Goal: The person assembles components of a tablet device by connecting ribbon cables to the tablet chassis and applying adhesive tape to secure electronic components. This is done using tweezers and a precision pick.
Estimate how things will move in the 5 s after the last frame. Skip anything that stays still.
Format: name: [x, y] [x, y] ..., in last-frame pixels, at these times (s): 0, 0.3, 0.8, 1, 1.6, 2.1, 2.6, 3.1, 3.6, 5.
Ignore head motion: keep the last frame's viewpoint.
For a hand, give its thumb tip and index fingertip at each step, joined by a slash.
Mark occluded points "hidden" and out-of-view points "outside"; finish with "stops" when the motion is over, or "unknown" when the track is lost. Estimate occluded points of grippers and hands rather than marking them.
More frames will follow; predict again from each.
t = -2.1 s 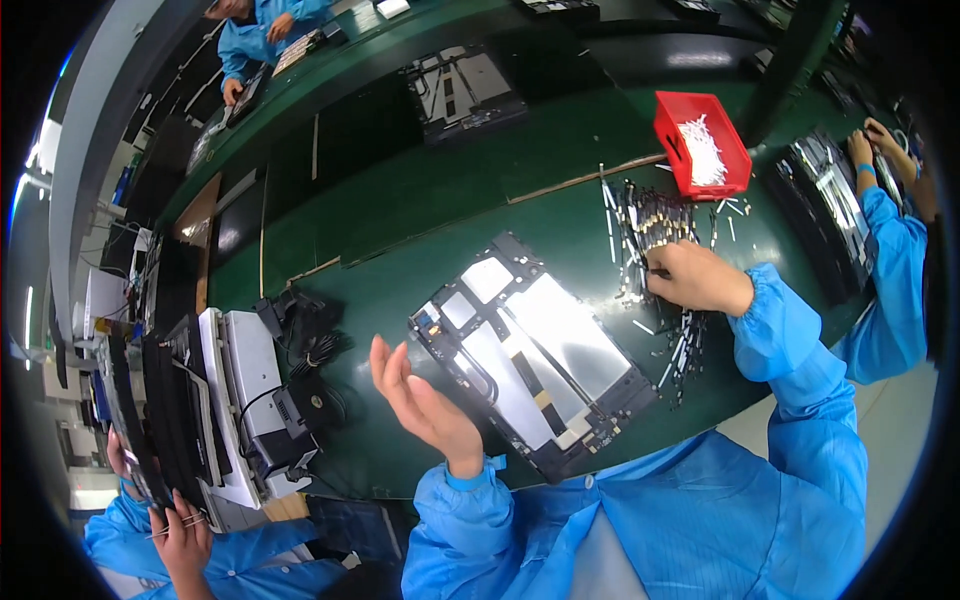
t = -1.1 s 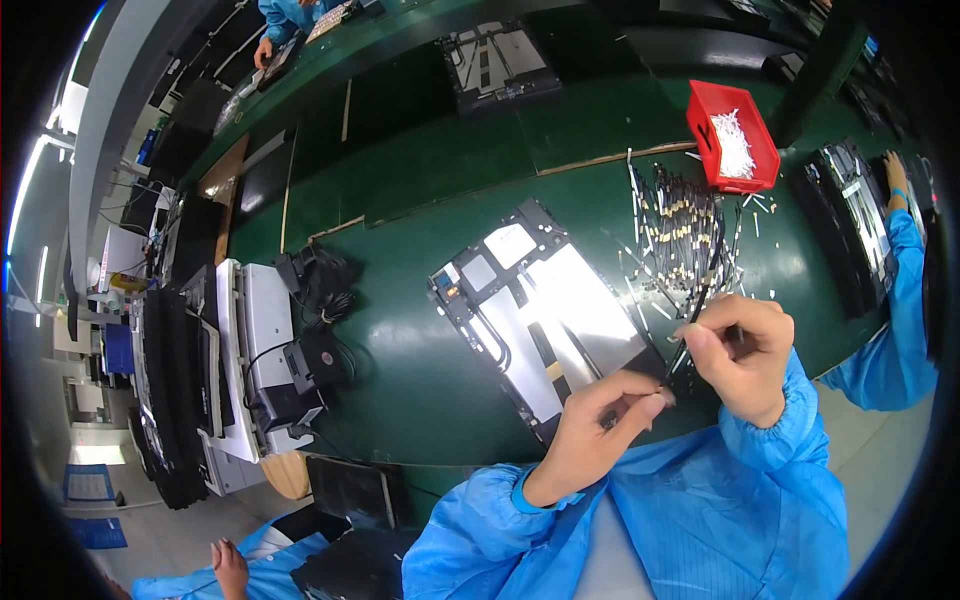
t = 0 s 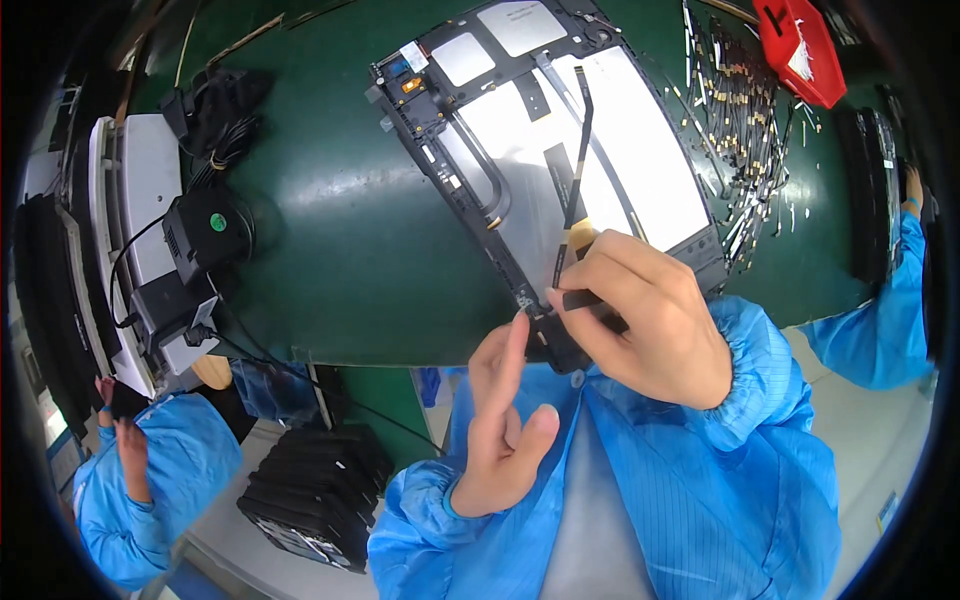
thin black ribbon cable: [578, 177] [587, 169] [516, 188] [500, 190] [500, 186] [508, 253] [513, 228] [519, 199] [522, 204] [534, 187]
flat black precision pick: [581, 298] [586, 286] [563, 300] [559, 300] [558, 305] hidden hidden hidden hidden hidden
white adhesive backing strip: hidden hidden hidden hidden hidden [529, 380] [549, 424] [802, 23] hidden hidden
left hand: [554, 408]/[529, 324] [497, 383]/[529, 338] [514, 312]/[502, 303] [521, 316]/[504, 303] [524, 313]/[501, 302] [517, 374]/[511, 355] [485, 307]/[456, 273] [514, 306]/[501, 294] [529, 251]/[523, 235] [532, 205]/[530, 186]
right hand: [577, 308]/[577, 287] [584, 300]/[583, 276] [575, 313]/[568, 290] [569, 311]/[565, 286] [570, 310]/[574, 303] [546, 334]/[565, 308] [586, 374]/[556, 354] [816, 37]/[816, 28] [592, 326]/[576, 287] [587, 328]/[573, 301]

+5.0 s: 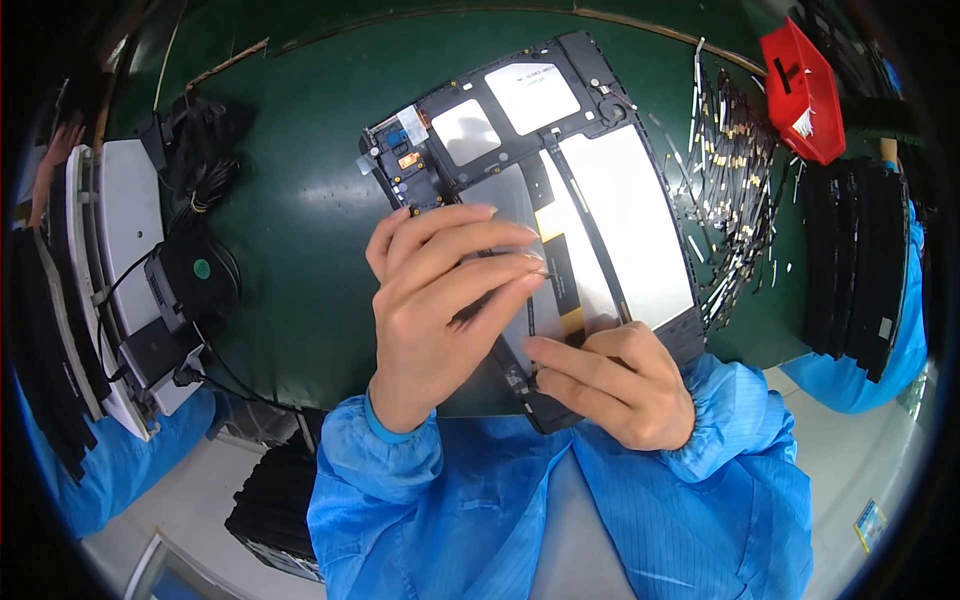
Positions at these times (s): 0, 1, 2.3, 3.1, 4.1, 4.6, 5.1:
black and silver tablet chassis: [537, 222] [537, 226] outside outside hidden hidden hidden
thin black ribbon cable: [526, 273] [499, 275] outside hidden hidden hidden hidden
thin black ribbon cable: hidden hidden hidden [736, 236] [629, 291] [579, 282] [540, 273]
flat black precision pick: hidden hidden hidden [772, 228] [614, 389] [553, 350] [543, 362]
left hand: [521, 280]/[521, 263] [480, 299]/[463, 201] [314, 171]/[346, 92] [566, 356]/[574, 321] [491, 435]/[502, 406] [486, 436]/[500, 368] [505, 394]/[494, 372]
right hand: [567, 392]/[556, 371] [539, 430]/[548, 338] outside [751, 224]/[746, 217] [576, 404]/[574, 387] [553, 363]/[561, 344] [549, 372]/[556, 355]

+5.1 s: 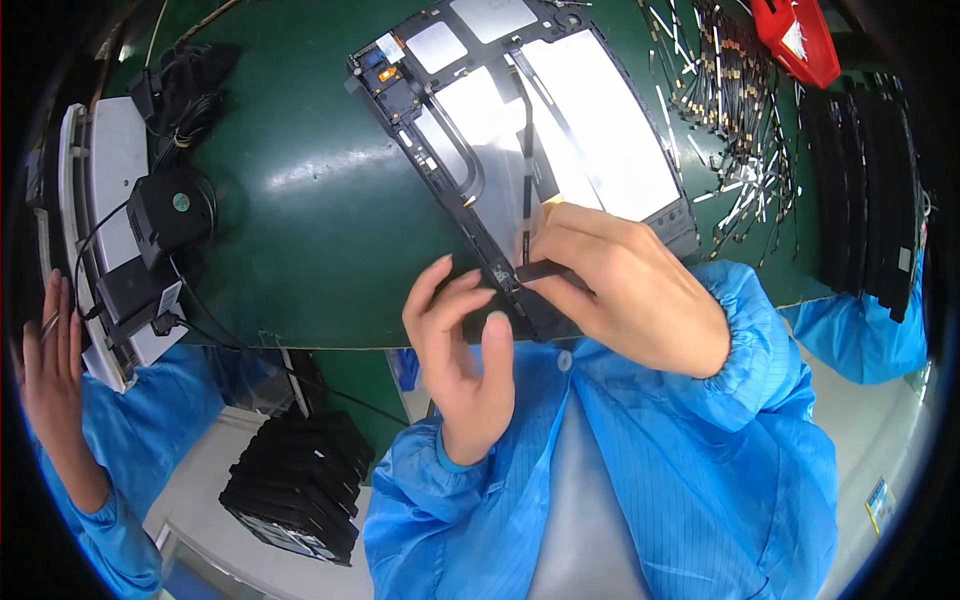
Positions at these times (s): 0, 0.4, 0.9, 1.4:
thin black ribbon cable: [528, 168] [529, 168] [495, 165] [478, 160]
left hand: [499, 317]/[484, 289] [500, 289]/[473, 255] [493, 292]/[465, 258] [482, 287]/[456, 252]

